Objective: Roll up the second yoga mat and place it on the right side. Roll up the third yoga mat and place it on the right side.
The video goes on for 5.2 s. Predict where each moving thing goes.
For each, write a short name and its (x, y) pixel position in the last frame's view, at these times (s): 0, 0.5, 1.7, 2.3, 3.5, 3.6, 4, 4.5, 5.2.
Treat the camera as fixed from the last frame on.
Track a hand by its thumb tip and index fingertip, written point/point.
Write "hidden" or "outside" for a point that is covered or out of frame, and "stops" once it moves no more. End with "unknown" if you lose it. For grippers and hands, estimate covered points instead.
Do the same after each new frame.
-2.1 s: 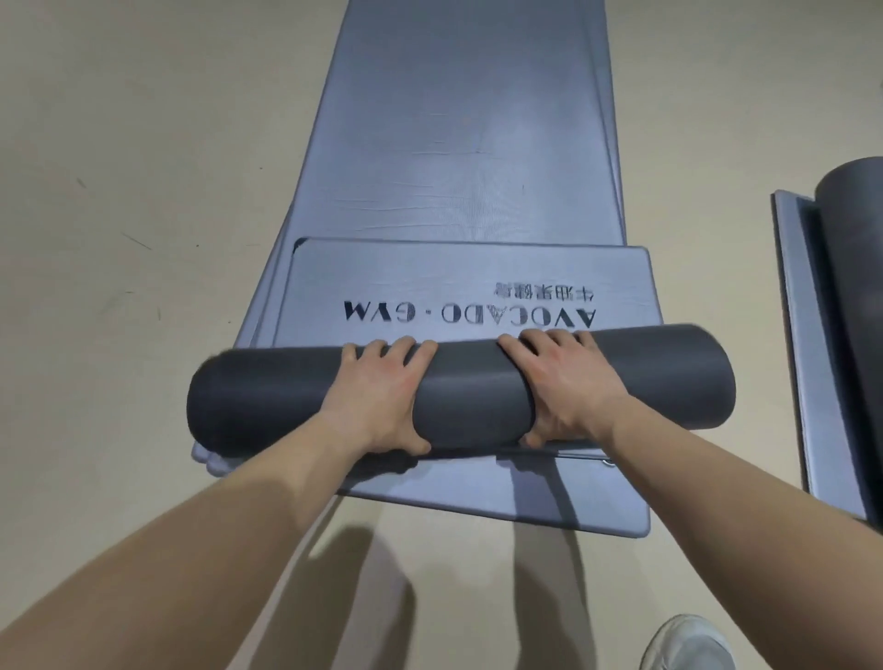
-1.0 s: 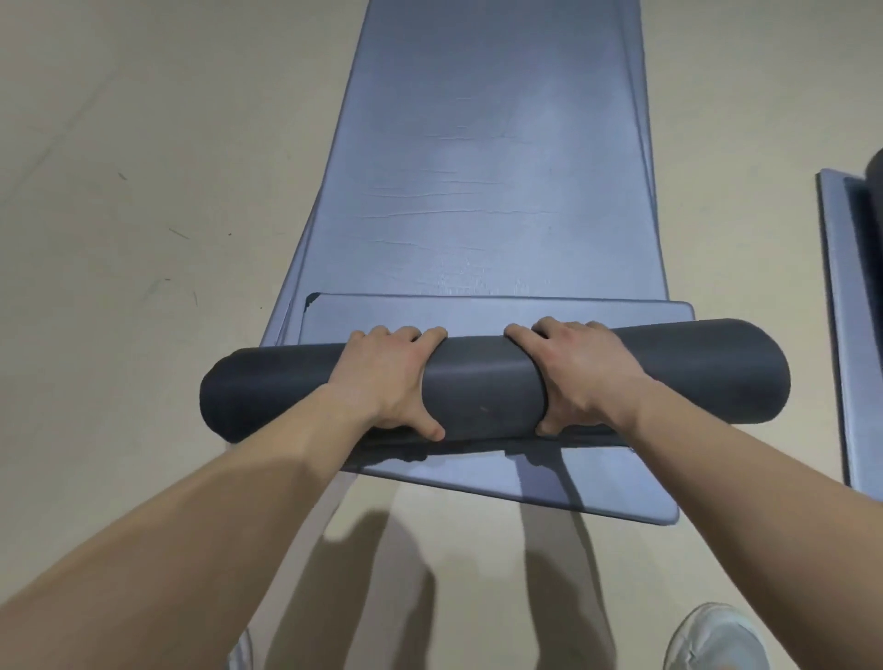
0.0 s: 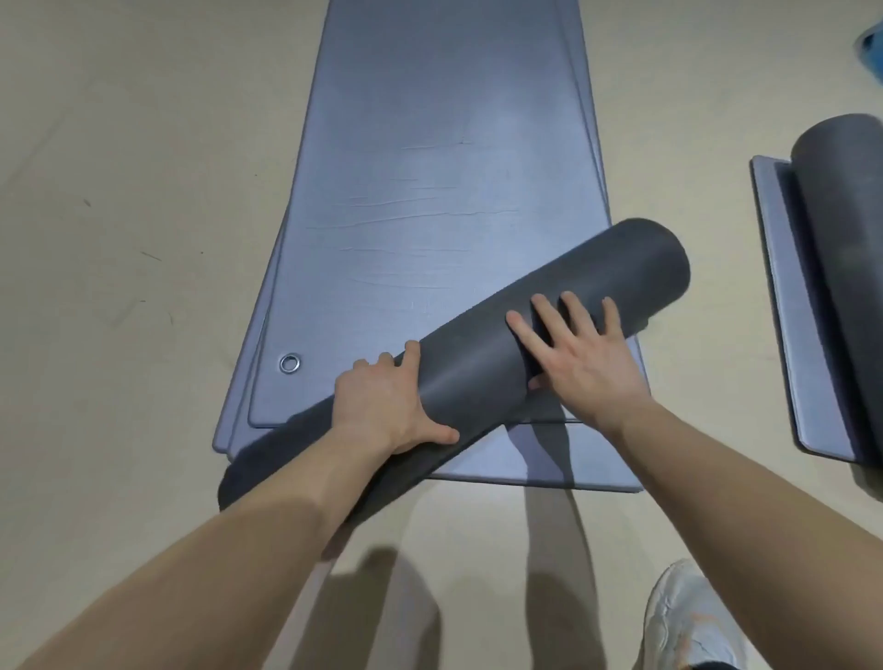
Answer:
gray yoga mat with dark underside: (462, 370) (512, 398) (749, 296) (780, 273) stops
gray yoga mat with dark underside: (444, 159) (444, 159) (444, 159) (444, 159) (450, 198) (453, 204) (455, 232) (453, 254) (453, 269)
left hand: (458, 433)/(412, 346) (555, 423)/(485, 359) (786, 347)/(747, 295) (436, 450)/(422, 403) (361, 450)/(363, 461) (363, 436)/(365, 444) (383, 373)/(382, 383) (413, 481)/(387, 419) (404, 439)/(375, 443)
right hand: (531, 371)/(519, 307) (540, 395)/(556, 382) (819, 313)/(842, 296) (522, 400)/(516, 371) (510, 434)/(532, 459) (509, 424)/(533, 445) (500, 413)/(514, 400) (480, 474)/(493, 419) (480, 451)/(518, 446)

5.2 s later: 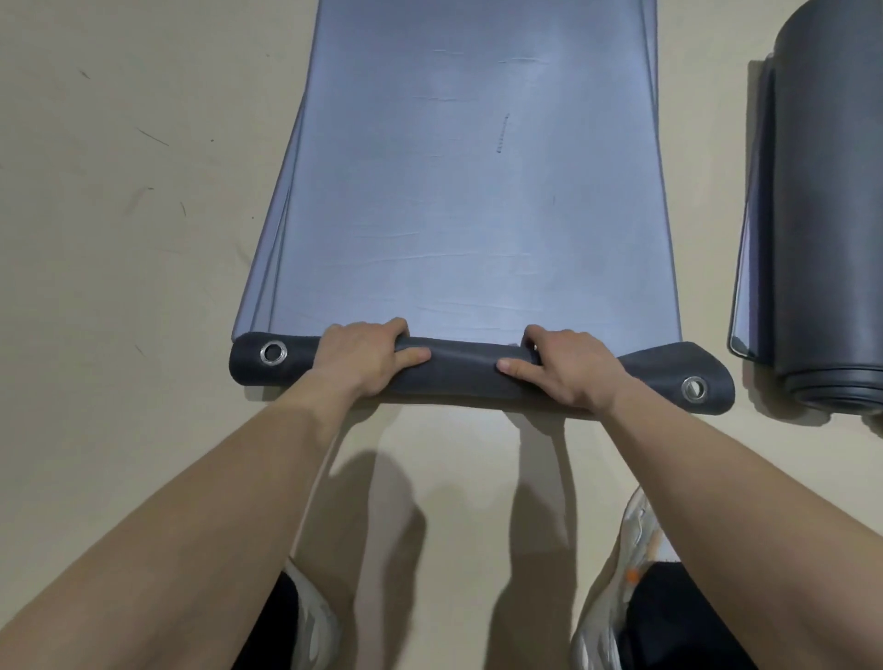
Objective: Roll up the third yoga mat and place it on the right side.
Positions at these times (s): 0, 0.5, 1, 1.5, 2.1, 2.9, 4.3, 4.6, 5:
gray yoga mat with dark underside: (480, 180) (480, 186) (481, 195) (477, 229) (482, 223) (477, 213) (478, 241) (478, 280) (474, 267)
left hand: (425, 342)/(394, 345) (442, 322)/(413, 301) (420, 354)/(420, 287) (437, 426)/(434, 348) (451, 362)/(429, 280) (427, 333)/(432, 258) (426, 359)/(433, 278) (424, 398)/(434, 320) (429, 375)/(428, 274)
right hand: (500, 358)/(536, 358) (505, 383)/(525, 305) (520, 372)/(525, 297) (528, 422)/(510, 357) (523, 364)/(521, 287) (517, 339)/(509, 260) (517, 354)/(511, 283) (543, 404)/(522, 315) (519, 390)/(522, 294)

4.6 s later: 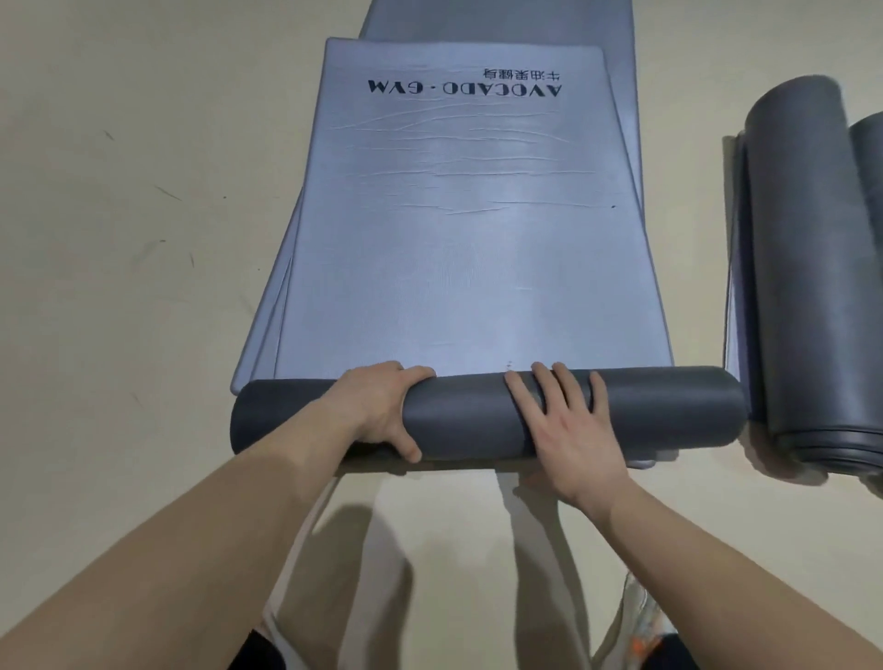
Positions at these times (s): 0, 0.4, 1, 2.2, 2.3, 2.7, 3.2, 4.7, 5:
gray yoga mat with dark underside: (476, 332) (472, 316) (478, 351) (481, 361) (482, 359) (478, 337) (477, 339) (474, 380) (475, 364)
left hand: (422, 455)/(433, 374) (427, 430)/(427, 329) (420, 457)/(435, 374) (428, 473)/(434, 378) (429, 465)/(433, 372) (441, 439)/(426, 332) (431, 429)/(424, 341) (420, 460)/(419, 365) (439, 455)/(424, 336)
right hand: (541, 462)/(519, 372) (517, 445)/(519, 350) (513, 462)/(508, 376) (531, 455)/(520, 360) (547, 459)/(533, 361) (521, 447)/(520, 341) (525, 426)/(508, 341) (505, 479)/(504, 360) (502, 441)/(498, 325)

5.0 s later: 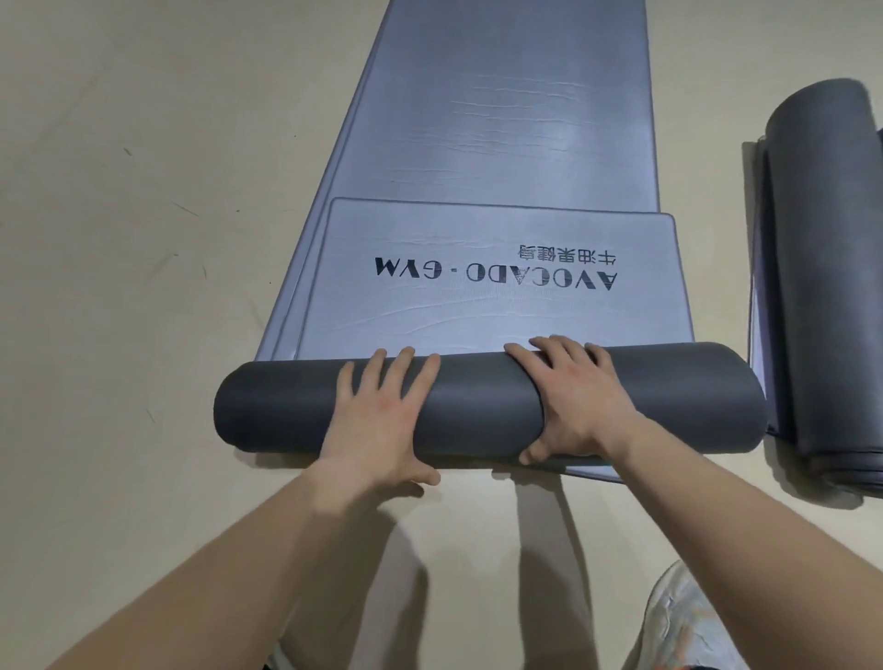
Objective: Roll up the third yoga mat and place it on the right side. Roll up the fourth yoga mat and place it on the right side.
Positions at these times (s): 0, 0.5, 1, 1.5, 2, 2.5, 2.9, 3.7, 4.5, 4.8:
gray yoga mat with dark underside: (486, 380) (487, 347) (491, 405) (484, 357) (486, 412) (490, 382) (529, 403) (760, 275) (766, 269) (766, 269)
left hand: (449, 475)/(434, 352) (438, 410)/(423, 313) (445, 477)/(431, 352) (442, 416)/(442, 309) (430, 467)/(449, 356) (445, 425)/(447, 324) (566, 423)/(503, 389) (775, 282)/(717, 249) (430, 449)/(444, 385) (420, 445)/(441, 386)
right hand: (514, 461)/(509, 340) (527, 409)/(516, 314) (535, 487)/(526, 359) (524, 416)/(515, 300) (548, 515)/(534, 382) (537, 455)/(519, 336) (580, 359)/(591, 348) (797, 278)/(823, 263) (546, 456)/(547, 422) (554, 468)/(545, 419)

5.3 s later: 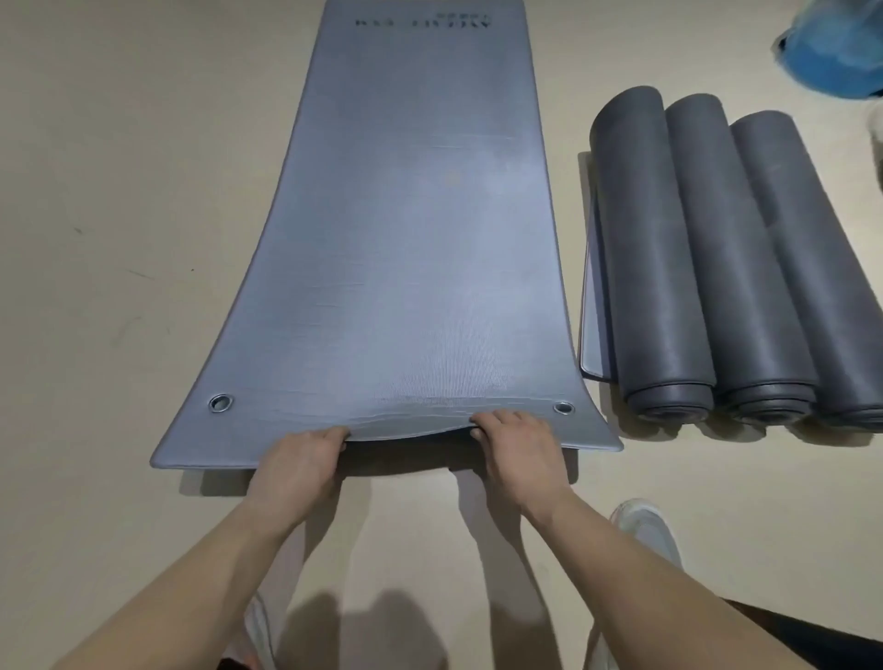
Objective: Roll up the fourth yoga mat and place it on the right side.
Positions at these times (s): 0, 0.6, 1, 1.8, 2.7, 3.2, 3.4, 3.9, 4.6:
gray yoga mat with dark underside: (411, 193) (409, 231) (412, 260) (413, 275) (414, 297) (414, 287) (415, 289) (415, 329) (414, 314)
left hand: (333, 450)/(339, 438) (352, 359)/(335, 366) (357, 459)/(343, 416) (371, 392)/(352, 387) (380, 468)/(367, 416) (384, 431)/(359, 361) (386, 394)/(362, 328) (360, 459)/(375, 391) (373, 418)/(347, 344)
right hand: (472, 430)/(474, 432) (482, 385)/(482, 379) (445, 461)/(465, 411) (447, 469)/(474, 404) (468, 462)/(456, 399) (442, 384)/(456, 358) (451, 427)/(457, 340) (466, 455)/(457, 377) (453, 413)/(446, 358)

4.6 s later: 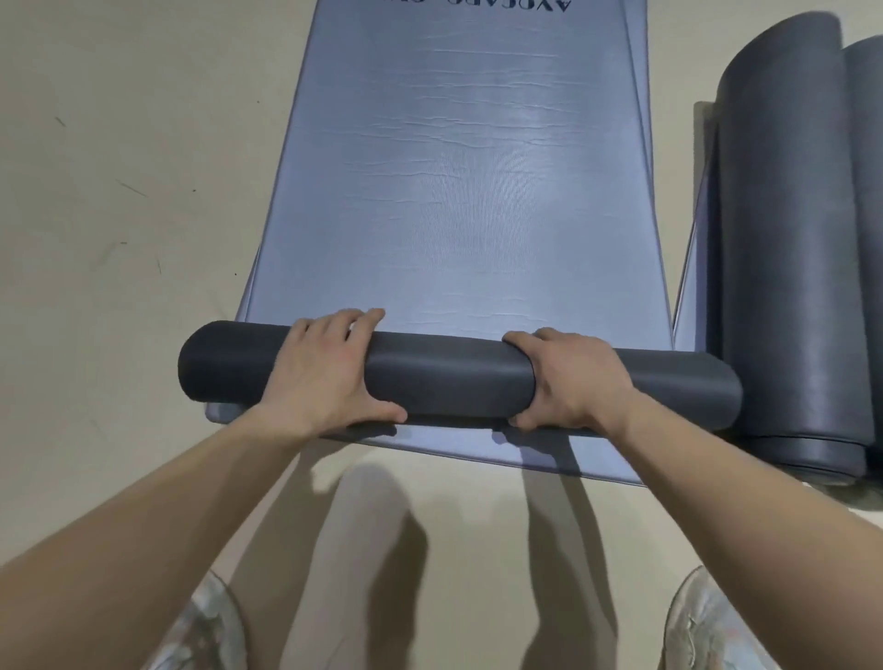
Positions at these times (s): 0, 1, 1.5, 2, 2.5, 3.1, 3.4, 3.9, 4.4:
gray yoga mat with dark underside: (459, 283) (463, 302) (458, 324) (456, 316) (454, 279) (447, 347) (447, 325) (442, 379) (437, 330)
left hand: (407, 421)/(382, 317) (415, 444)/(400, 337) (408, 470)/(411, 381) (416, 458)/(400, 350) (401, 395)/(392, 290) (397, 462)/(391, 347) (395, 433)/(397, 319) (390, 491)/(389, 389) (388, 435)/(369, 304)
right hand: (511, 427)/(506, 351) (512, 474)/(520, 354) (528, 463)/(505, 372) (517, 438)/(492, 333) (516, 382)/(505, 285) (503, 492)/(506, 352) (502, 446)/(502, 334) (506, 480)/(490, 364) (503, 450)/(488, 317)

